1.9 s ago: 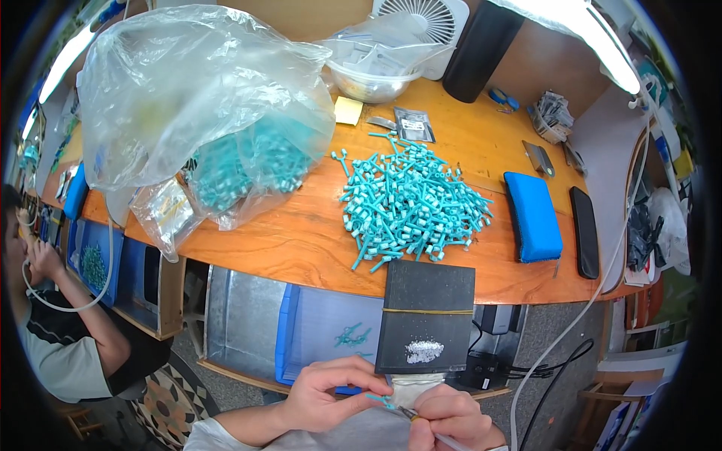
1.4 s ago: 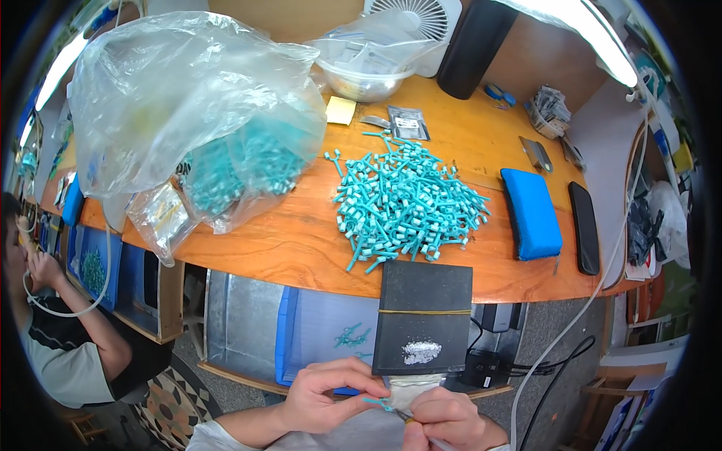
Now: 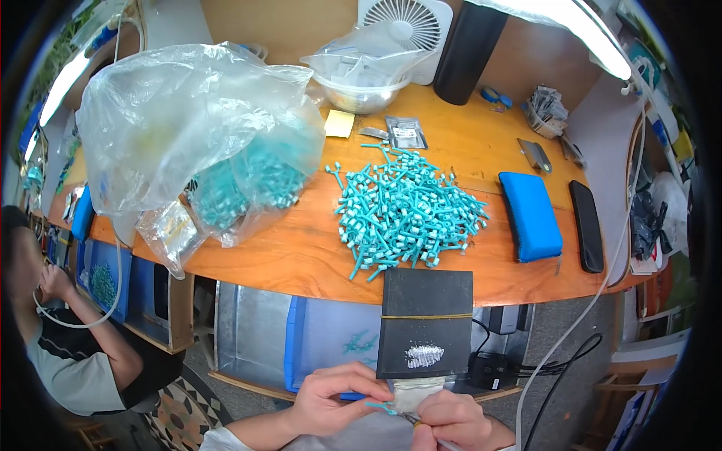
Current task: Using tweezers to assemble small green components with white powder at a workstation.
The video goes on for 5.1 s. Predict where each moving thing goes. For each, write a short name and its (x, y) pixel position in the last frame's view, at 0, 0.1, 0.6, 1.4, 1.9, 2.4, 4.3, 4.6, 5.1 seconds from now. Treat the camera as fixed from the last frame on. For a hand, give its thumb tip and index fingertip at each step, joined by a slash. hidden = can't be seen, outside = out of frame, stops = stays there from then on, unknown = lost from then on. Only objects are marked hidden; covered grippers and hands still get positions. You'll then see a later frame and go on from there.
metal-tipped pickup pen with clear tube: (438, 439) (438, 440) (432, 442) (475, 399) (442, 436) (435, 440) (437, 441) (434, 441) (485, 394)
right hand: (415, 429)/(433, 436) (415, 429)/(432, 437) (412, 428)/(428, 438) (458, 383)/(474, 388) (419, 427)/(437, 431) (411, 430)/(428, 437) (412, 430)/(427, 439) (412, 427)/(426, 437) (462, 380)/(486, 378)

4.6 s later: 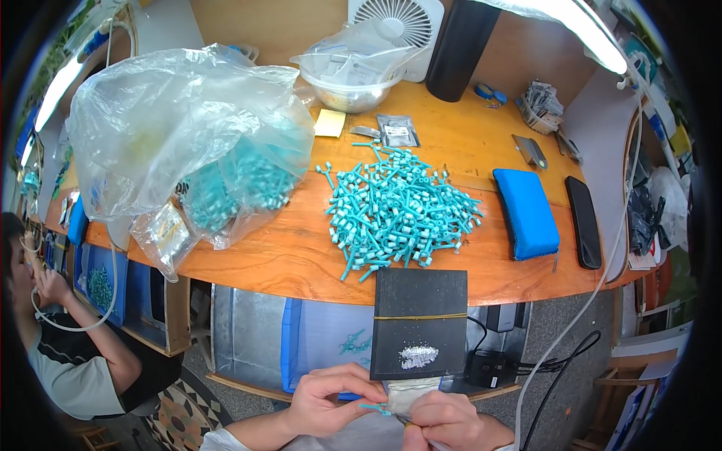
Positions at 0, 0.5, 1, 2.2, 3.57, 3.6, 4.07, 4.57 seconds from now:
metal-tipped pickup pen with clear tube: (430, 441) (481, 393) (478, 392) (447, 414) (485, 380) stops
small teal stemmed component: (377, 409) (375, 404) (377, 392) (383, 393) hidden hidden hidden hidden
left hand: (376, 406)/(382, 395) (374, 405)/(381, 394) (377, 403)/(386, 393) (381, 401)/(389, 396) (339, 361)/(336, 357) (342, 360)/(339, 356) (350, 360)/(348, 356) (352, 359)/(348, 357)
right hand: (407, 427)/(422, 437) (457, 380)/(481, 378) (459, 376)/(480, 375) (417, 407)/(443, 398) (466, 362)/(484, 366) stops

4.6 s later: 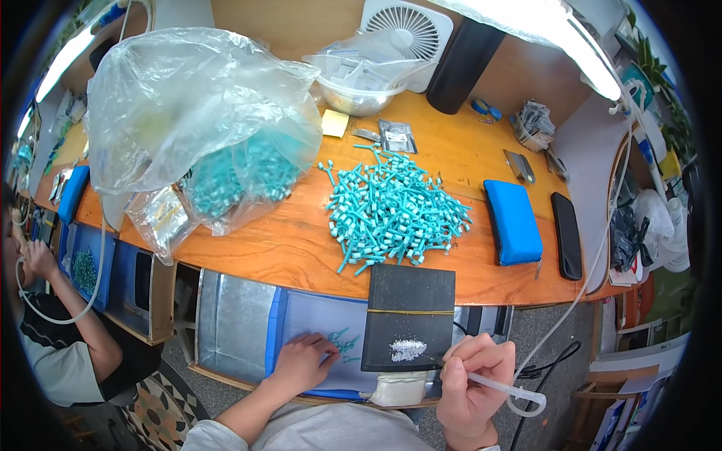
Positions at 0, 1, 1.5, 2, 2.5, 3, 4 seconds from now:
metal-tipped pickup pen with clear tube: (473, 377) (481, 402) (479, 402) (460, 415) (456, 411) (452, 427) (454, 401)
small teal stemmed component: hidden hidden (352, 260) (390, 349) (403, 417) (400, 438) (368, 387)
left hand: (335, 357)/(331, 354) (344, 243)/(346, 225) (332, 262)/(331, 249) (363, 362)/(363, 344) (379, 418)/(386, 408) (381, 440)/(384, 431) (361, 396)/(372, 385)
right hand: (453, 359)/(471, 364) (461, 389)/(477, 390) (457, 390)/(473, 393) (429, 409)/(445, 404) (427, 416)/(422, 408) (419, 429)/(417, 421) (431, 398)/(448, 390)

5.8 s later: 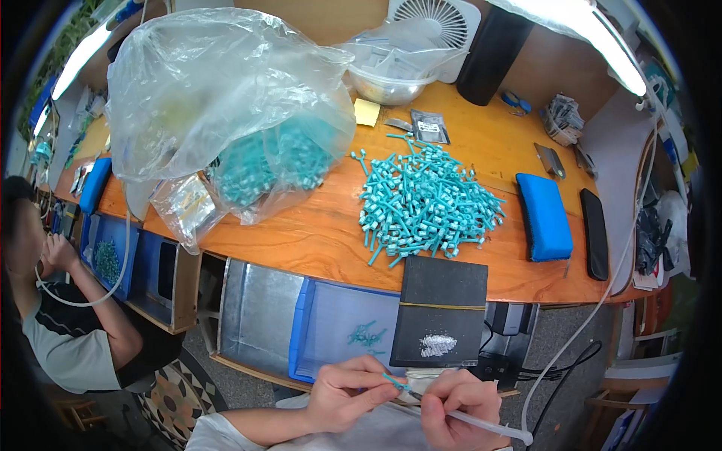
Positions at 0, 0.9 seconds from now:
metal-tipped pickup pen with clear tube: (453, 413) (504, 383)
right hand: (426, 402)/(450, 405) (490, 359)/(502, 369)

